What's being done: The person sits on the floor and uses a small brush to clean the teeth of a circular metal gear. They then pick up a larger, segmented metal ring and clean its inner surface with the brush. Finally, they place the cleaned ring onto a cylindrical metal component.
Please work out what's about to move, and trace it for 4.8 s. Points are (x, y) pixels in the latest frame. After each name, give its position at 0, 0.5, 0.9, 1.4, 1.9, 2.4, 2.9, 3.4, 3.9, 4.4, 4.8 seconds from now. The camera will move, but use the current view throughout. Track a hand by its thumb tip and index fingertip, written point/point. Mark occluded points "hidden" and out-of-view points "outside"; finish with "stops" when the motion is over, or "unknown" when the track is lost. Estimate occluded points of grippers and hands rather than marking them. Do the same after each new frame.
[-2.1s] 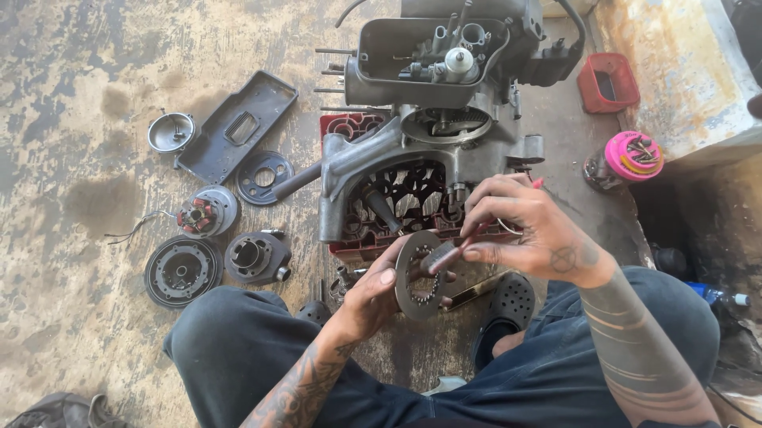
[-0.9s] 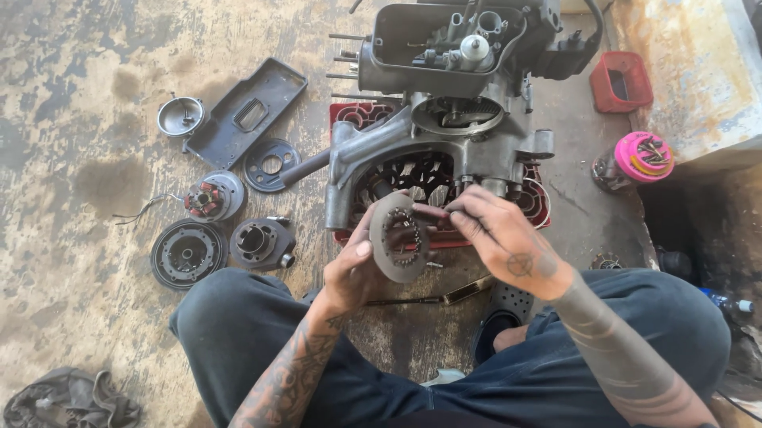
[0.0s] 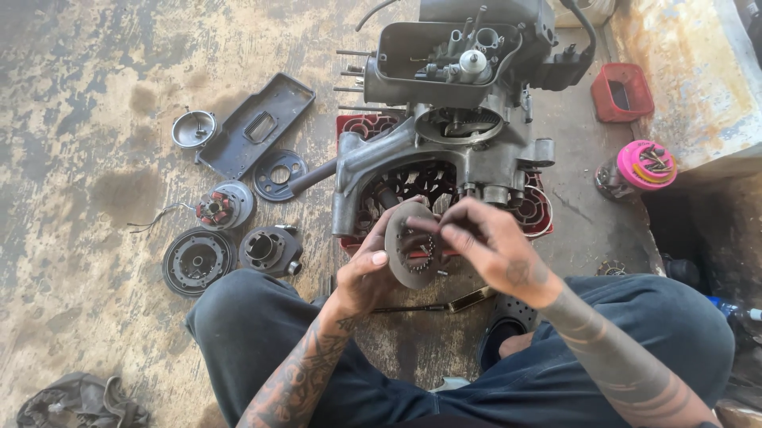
pink-handled toothbrush: (450, 228) (455, 234) (463, 227) (459, 235) (461, 232) (468, 223) (462, 237) (467, 230) (469, 226) (466, 238) (466, 239)
steel disc with inner teeth: (413, 245) (419, 248) (423, 250) (423, 253) (425, 254) (426, 256) (427, 257) (430, 259) stops
left hand: (382, 262)/(416, 199) (389, 266)/(424, 202) (393, 270)/(430, 205) (394, 273)/(429, 206) (394, 274)/(432, 207) (398, 274)/(438, 205) (398, 278)/(434, 212) (406, 274)/(443, 212) (407, 260)/(446, 218) stops
right hand: (447, 229)/(437, 234) (456, 233)/(445, 236) (462, 223)/(451, 225) (455, 234)/(448, 235) (463, 228)/(451, 233) (468, 224)/(457, 227) (458, 236)/(450, 237) (463, 227)/(453, 229) (464, 226)/(458, 224) (461, 238)/(453, 236) (460, 238)/(452, 237)

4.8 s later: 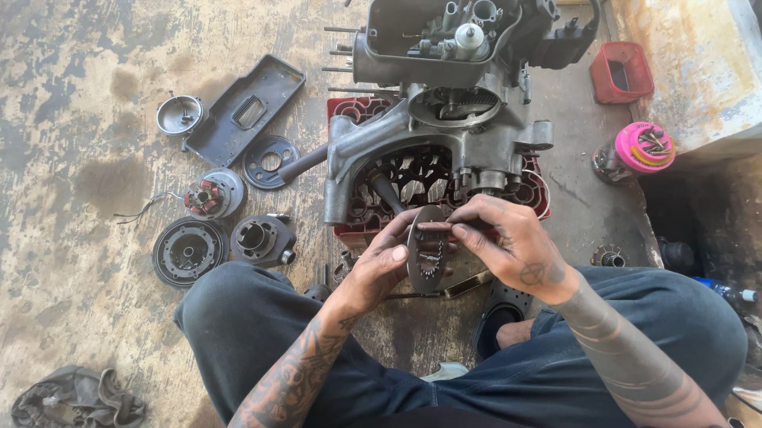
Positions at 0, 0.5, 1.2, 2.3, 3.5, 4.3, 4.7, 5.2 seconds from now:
pink-handled toothbrush: (462, 227) (466, 217) (468, 217) (470, 218) (463, 221) (470, 207) (475, 204) (478, 234)
left hand: (405, 254)/(439, 211) (409, 253)/(443, 208) (403, 253)/(439, 210) (406, 252)/(444, 209) (390, 255)/(430, 212) (395, 268)/(431, 211) (395, 263)/(431, 208) (388, 261)/(426, 211)
right hand: (456, 226)/(448, 225) (460, 216)/(454, 214) (465, 216)/(457, 213) (464, 221)/(461, 214) (458, 222)/(451, 220) (448, 213)/(452, 211) (460, 203)/(453, 209) (442, 243)/(452, 234)

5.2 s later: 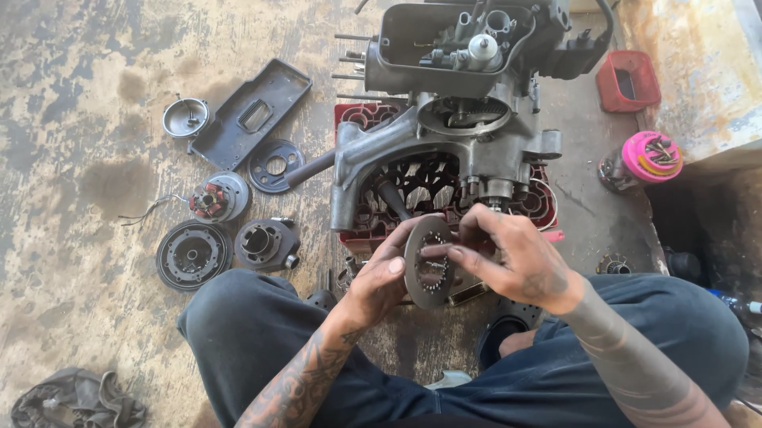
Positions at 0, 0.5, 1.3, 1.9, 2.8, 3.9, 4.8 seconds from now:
pink-handled toothbrush: (488, 245) (511, 220) (550, 257) (502, 278) (515, 270) (536, 274) (538, 276)
steel disc with inner teeth: (430, 262) (442, 273) (296, 201) (354, 225) (394, 247) (419, 258) (415, 260)
left hand: (398, 272)/(436, 220) (407, 269)/(448, 227) (272, 223)/(276, 174) (338, 291)/(319, 255) (382, 294)/(361, 264) (398, 305)/(384, 255) (391, 293)/(376, 257)
right hand: (451, 254)/(461, 244) (481, 218)/(488, 217) (521, 250)/(530, 255) (469, 288)/(473, 277) (479, 277)/(487, 267) (493, 278)/(502, 268) (495, 282)/(502, 270)

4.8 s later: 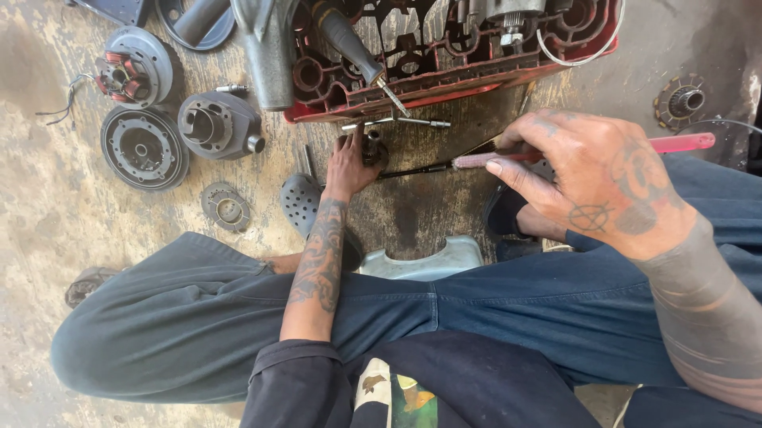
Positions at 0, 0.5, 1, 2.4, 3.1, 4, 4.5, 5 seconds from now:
pink-handled toothbrush: (566, 153) (567, 150) (548, 147) (440, 12) outside outside outside outside
segmented clutch friction ring: (226, 207) (226, 207) (218, 201) (94, 24) (131, 214) (273, 196) (306, 208) (310, 207)
left hand: (383, 162)/(359, 119) (384, 167)/(360, 127) (229, 197)/(204, 214) (190, 98)/(160, 54) (236, 142)/(324, 16) (222, 96)/(396, 77) (241, 108)/(419, 92) (250, 108)/(414, 99)
right hand: (498, 166)/(510, 146) (499, 161)/(514, 146) (504, 149)/(522, 142) (388, 33)/outside outside outside/(439, 5) (457, 44)/(435, 57) outside/(472, 6)

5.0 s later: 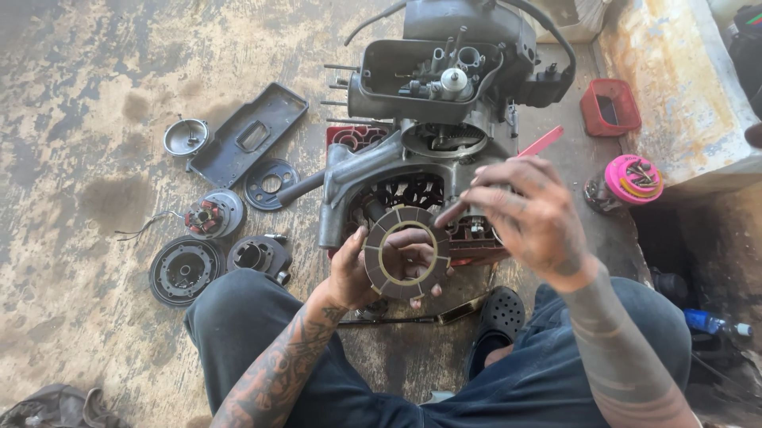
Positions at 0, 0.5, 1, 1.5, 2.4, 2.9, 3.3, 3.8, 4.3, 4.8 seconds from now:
pink-handled toothbrush: (498, 177) (493, 180) (480, 193) (469, 210) (473, 211) (472, 214) (472, 222) (469, 224) (456, 233) (464, 225)
segmented clutch friction ring: (407, 253) (408, 257) (414, 263) (418, 265) (426, 268) (426, 264) (427, 262) (424, 259) (419, 255) (415, 241)
left hand: (355, 230)/(432, 240) (359, 237)/(434, 242) (366, 244)/(440, 249) (377, 245)/(443, 242) (394, 248)/(446, 246) (390, 245)/(446, 243) (396, 249)/(449, 244) (392, 243)/(444, 237) (385, 245)/(428, 234) (375, 238)/(432, 220)
right hand: (471, 199)/(463, 203) (465, 203)/(455, 207) (462, 210)/(450, 214) (451, 221)/(439, 226) (455, 225)/(441, 226) (449, 234)/(437, 234) (447, 238)/(437, 240) (448, 242)/(434, 243) (439, 253)/(423, 257) (444, 247)/(428, 248)

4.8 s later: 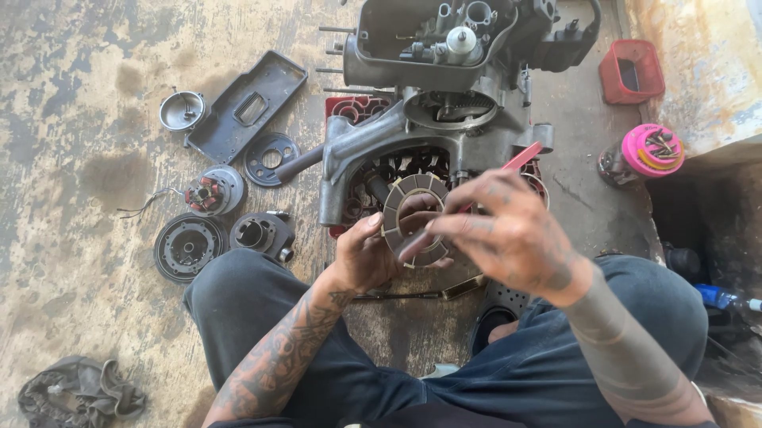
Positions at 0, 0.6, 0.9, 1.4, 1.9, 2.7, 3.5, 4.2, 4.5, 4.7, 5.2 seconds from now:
pink-handled toothbrush: (470, 202) (458, 208) (457, 207) (479, 199) (491, 192) (488, 207) (469, 220) (483, 212) (496, 204) (514, 185) (509, 187)
segmented clutch friction ring: (418, 220) (412, 215) (413, 214) (400, 205) (388, 201) (381, 199) (400, 205) (395, 203) (394, 206) (398, 211) (404, 215)
left hand: (375, 217)/(436, 197) (362, 211)/(431, 196) (362, 210)/(433, 197) (347, 213)/(417, 181) (341, 229)/(398, 171) (348, 241)/(391, 170) (374, 237)/(395, 175) (351, 224)/(403, 174) (344, 223)/(401, 179) (345, 225)/(411, 183) (349, 223)/(422, 191)
right hand: (448, 226)/(431, 227) (442, 234)/(422, 235) (443, 234)/(425, 238) (456, 218)/(441, 220) (461, 211)/(451, 210) (453, 219)/(443, 213) (447, 225)/(442, 216) (462, 213)/(454, 208) (471, 207)/(463, 204) (481, 197)/(475, 196) (478, 203)/(474, 202)

